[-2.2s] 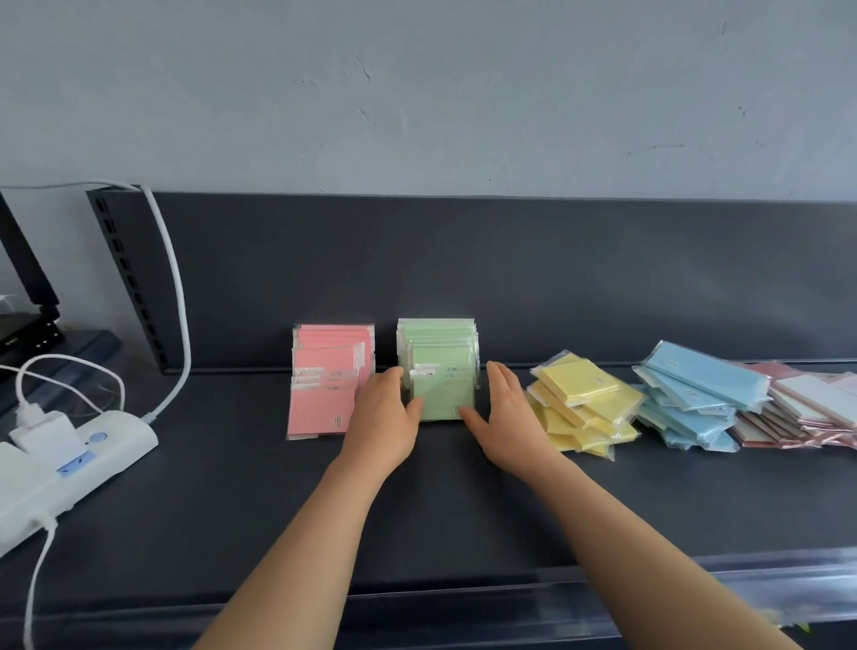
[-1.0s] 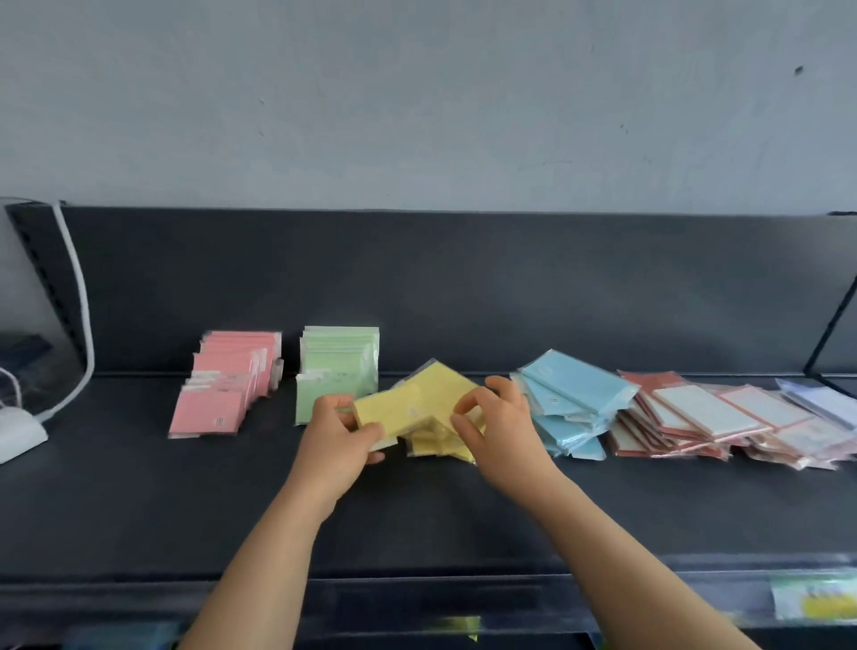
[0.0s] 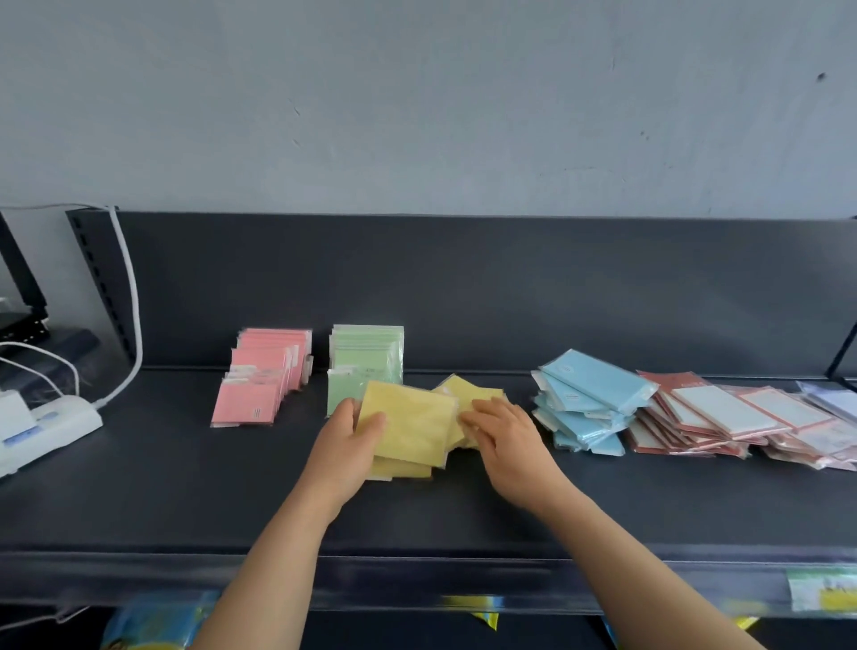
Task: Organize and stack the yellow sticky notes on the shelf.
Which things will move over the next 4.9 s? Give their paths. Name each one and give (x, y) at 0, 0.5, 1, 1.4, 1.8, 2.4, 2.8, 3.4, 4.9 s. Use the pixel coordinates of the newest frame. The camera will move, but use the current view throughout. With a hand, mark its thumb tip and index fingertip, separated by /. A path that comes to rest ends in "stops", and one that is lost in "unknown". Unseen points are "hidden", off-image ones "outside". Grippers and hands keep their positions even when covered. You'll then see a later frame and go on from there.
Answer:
yellow sticky note pack: (408, 423) (402, 440) (385, 427) (353, 400) (365, 402) (370, 399) (376, 387) (397, 372) (394, 389)
yellow sticky note pack: (469, 402) (464, 420) (428, 423) (371, 409) (380, 411) (381, 406) (391, 392) (409, 379) (402, 398)
small yellow sticky note pack: hidden hidden hidden (463, 420) (432, 441) (420, 457) stops
yellow sticky note pack: hidden hidden hidden hidden (479, 416) (477, 409) (475, 387) (455, 414) (456, 405)
left hand: (381, 412)/(382, 416) (382, 419)/(375, 428) (400, 390)/(398, 398) (350, 389)/(344, 391) (361, 390)/(355, 391) (362, 392)/(356, 396) (371, 373)/(366, 371) (423, 373)/(402, 357) (411, 402)/(405, 388)
right hand: (472, 424)/(457, 420) (489, 430)/(496, 401) (468, 422)/(468, 402) (470, 448)/(472, 409) (467, 455)/(457, 431) (487, 426)/(509, 395) (501, 365)/(501, 333) (455, 373)/(458, 342) (480, 391)/(485, 367)

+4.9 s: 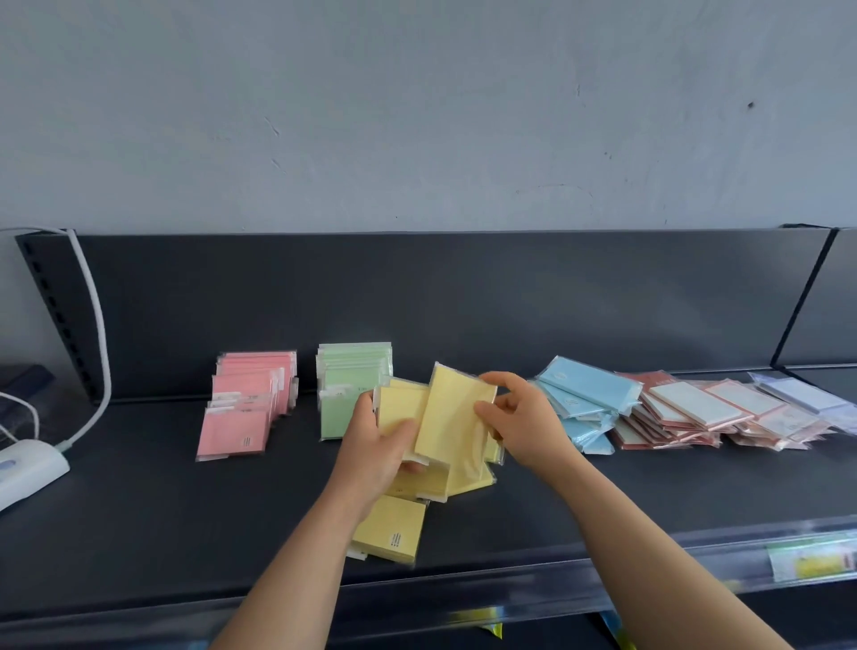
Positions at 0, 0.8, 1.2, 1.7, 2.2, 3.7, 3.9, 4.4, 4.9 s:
yellow sticky note pack: (400, 407) (377, 398) (369, 413) (397, 409) (443, 373) (445, 353) stops
yellow sticky note pack: (406, 415) (386, 407) (376, 420) (405, 413) (445, 379) (447, 359) stops
small yellow sticky note pack: (422, 480) (422, 480) (422, 480) (422, 480) (422, 480) (422, 480) (422, 480) (422, 480) (425, 459)
yellow sticky note pack: (455, 418) (400, 410) (388, 422) (410, 417) (446, 387) (448, 366) stops
yellow sticky note pack: (494, 450) (470, 430) (465, 416) (461, 402) (451, 403) (448, 377) stops
left hand: (413, 419)/(406, 405) (363, 394)/(361, 390) (350, 410)/(349, 407) (378, 394)/(383, 398) (436, 380)/(417, 374) (429, 388)/(409, 370) (432, 386)/(410, 364) (434, 374)/(411, 343) (434, 459)/(395, 425)
right hand: (479, 402)/(480, 378) (493, 439)/(496, 409) (483, 433)/(490, 396) (488, 392)/(492, 366) (465, 392)/(473, 365) (463, 396)/(474, 360) (456, 393)/(473, 361) (463, 392)/(485, 353) (453, 493)/(460, 423)

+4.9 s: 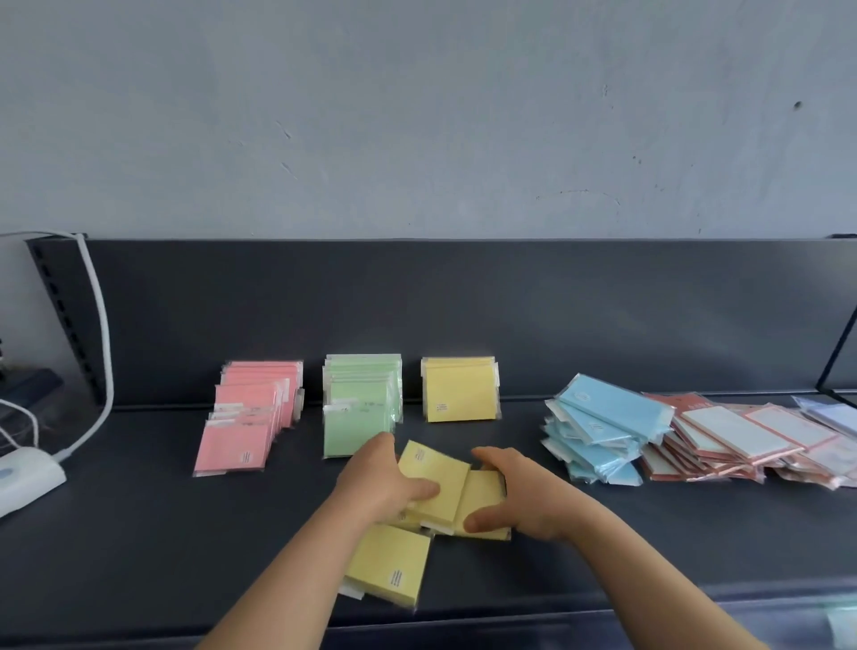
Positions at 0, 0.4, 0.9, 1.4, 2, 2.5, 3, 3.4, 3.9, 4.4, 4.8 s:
small yellow sticky note pack: (433, 482) (396, 452) (418, 459) (330, 462) (333, 459) (417, 444) (465, 410) (460, 391) (463, 384) stops
small yellow sticky note pack: (482, 504) (491, 480) (448, 456) (334, 463) (339, 460) (424, 444) (470, 415) (463, 399) (465, 391) stops
small yellow sticky note pack: (377, 508) (377, 508) (377, 508) (370, 511) (437, 453) (430, 456) (474, 426) (472, 414) (468, 413) (468, 415) (467, 405)
left hand: (441, 484)/(402, 444) (380, 430)/(381, 414) (423, 421)/(425, 418) (322, 449)/(319, 435) (325, 447)/(308, 434) (387, 421)/(400, 414) (452, 418)/(434, 404) (443, 410)/(430, 413) (447, 414)/(438, 414) (444, 423)/(430, 420) (435, 438)/(411, 403)
right hand: (462, 523)/(471, 444) (495, 478)/(495, 443) (451, 456)/(450, 445) (401, 501)/(409, 459) (446, 461)/(455, 426) (429, 465)/(426, 450) (474, 432)/(492, 395) (483, 423)/(494, 382) (479, 426)/(487, 410) (476, 429)/(491, 401) (477, 441)/(494, 399)

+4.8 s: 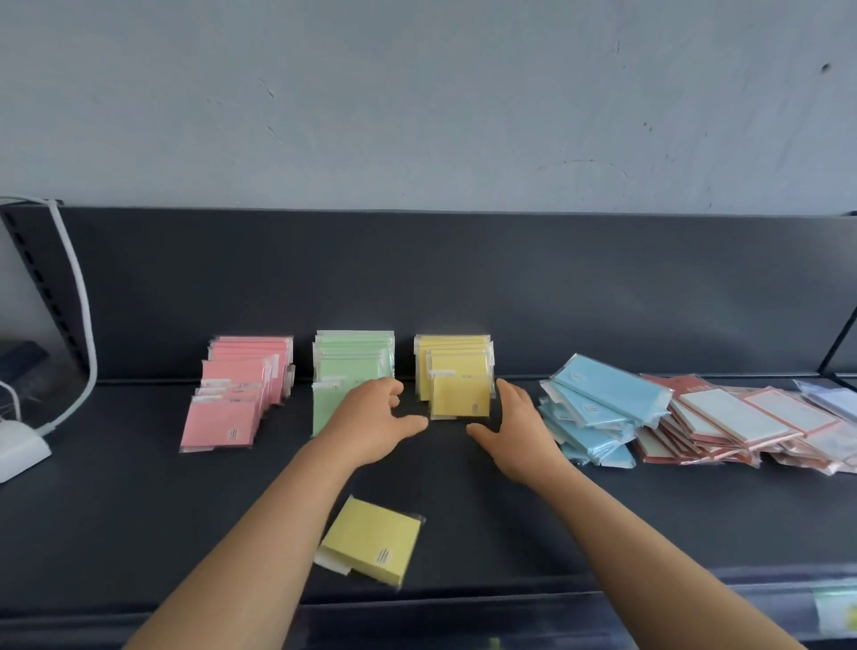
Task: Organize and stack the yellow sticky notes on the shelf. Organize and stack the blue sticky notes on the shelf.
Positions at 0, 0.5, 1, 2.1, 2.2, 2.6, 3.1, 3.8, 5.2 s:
thick yellow sticky note pack: (371, 540) (374, 541) (456, 452) (462, 400) (463, 401) (463, 402) (458, 397) stops
blue sticky note pack: (611, 390) (611, 390) (611, 390) (611, 390) (611, 390) (611, 390) (611, 390) (611, 390) (683, 374)
left hand: (426, 416)/(403, 380) (371, 565)/(372, 505) (454, 471)/(438, 406) (446, 416)/(431, 395) (447, 416)/(430, 394) (452, 414)/(430, 388) (442, 414)/(430, 393) (447, 409)/(425, 382) (574, 440)/(545, 412)
right hand: (470, 420)/(488, 378) (436, 492)/(446, 439) (470, 463)/(477, 427) (474, 417)/(488, 384) (475, 417)/(493, 379) (470, 417)/(490, 377) (475, 411)/(487, 380) (474, 408)/(493, 368) (706, 382)/(702, 379)

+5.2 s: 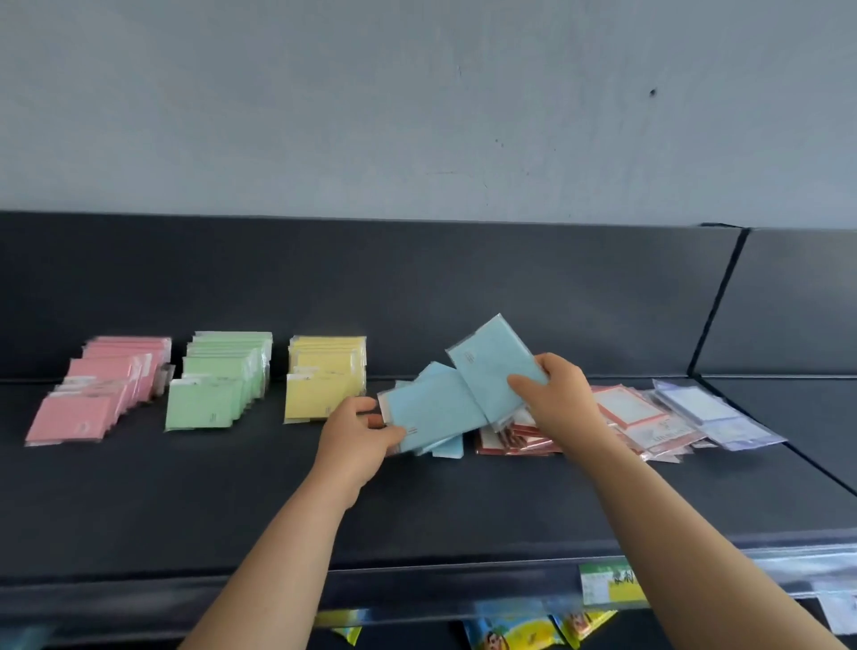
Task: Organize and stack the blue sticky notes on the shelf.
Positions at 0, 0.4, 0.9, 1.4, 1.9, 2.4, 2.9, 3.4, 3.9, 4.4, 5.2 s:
blue sticky note pack: (431, 409) (419, 428) (415, 434) (354, 440) (312, 431) (281, 427) (297, 420) (314, 424) (298, 426) (297, 424) (318, 397)
blue sticky note pack: (498, 369) (482, 384) (434, 421) (358, 432) (315, 427) (284, 424) (299, 417) (315, 420) (300, 423) (299, 421) (321, 394)
thick blue sticky note pack: hidden hidden (449, 379) (440, 386) (418, 400) (342, 472) (296, 499) stops
thick blue sticky note pack: hidden hidden hidden hidden (367, 426) (367, 426) (415, 453) (416, 509) (403, 512) stops
small blue sticky note pack: hidden hidden hidden hidden hidden hidden (397, 434) (397, 434) (365, 441) (335, 439) (335, 439)
blue sticky note pack: hidden hidden hidden hidden hidden hidden hidden (380, 447) (380, 447) (372, 442) (347, 392)
left hand: (401, 433)/(384, 407) (380, 429)/(390, 419) (394, 417)/(394, 406) (338, 430)/(341, 419) (292, 426)/(294, 411) (262, 430)/(262, 412) (278, 420)/(276, 404) (294, 426)/(293, 408) (281, 426)/(275, 410) (280, 424)/(273, 409) (299, 392)/(306, 378)
right hand: (516, 376)/(516, 373) (504, 390)/(501, 382) (449, 417)/(468, 399) (460, 384)/(463, 362) (419, 424)/(435, 397) (358, 487)/(369, 445) (434, 471)/(446, 427) (432, 498)/(452, 449) (416, 446)/(421, 413) (456, 434)/(455, 425) (450, 363)/(445, 344)

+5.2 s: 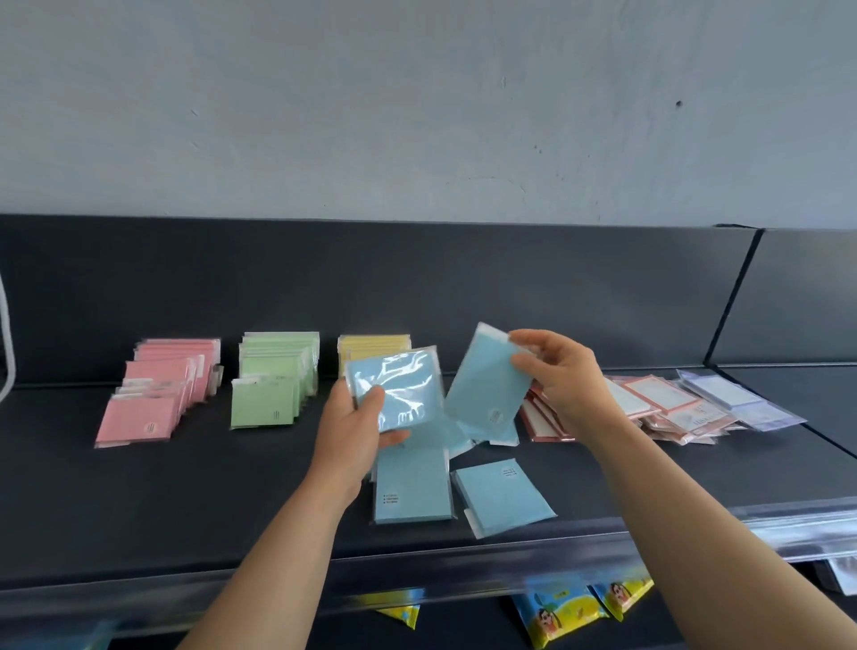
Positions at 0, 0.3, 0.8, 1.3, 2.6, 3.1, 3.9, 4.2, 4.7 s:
blue sticky note pack: (394, 391) (425, 394) (394, 392) (394, 396) (369, 396) (398, 377) (468, 352) (466, 338) (457, 345)
blue sticky note pack: (395, 389) (429, 392) (400, 391) (400, 395) (374, 396) (403, 375) (470, 357) (467, 342) (459, 350)
blue sticky note pack: (489, 381) (486, 413) (463, 383) (461, 394) (386, 387) (417, 369) (482, 346) (481, 322) (477, 325)
blue sticky note pack: hidden hidden hidden hidden (471, 395) (481, 375) (474, 370) (469, 356) (459, 364)
left hand: (377, 387)/(380, 374) (446, 394)/(433, 376) (408, 376)/(403, 369) (415, 381)/(409, 371) (360, 390)/(357, 378) (390, 366)/(396, 362) (444, 361)/(446, 354) (442, 348)/(439, 338) (430, 365)/(431, 355)
right hand: (515, 357)/(510, 340) (475, 376)/(480, 348) (492, 397)/(495, 387) (486, 392)/(485, 379) (501, 401)/(504, 384) (511, 360)/(501, 345) (492, 370)/(495, 345) (490, 359)/(497, 330) (488, 373)/(482, 343)

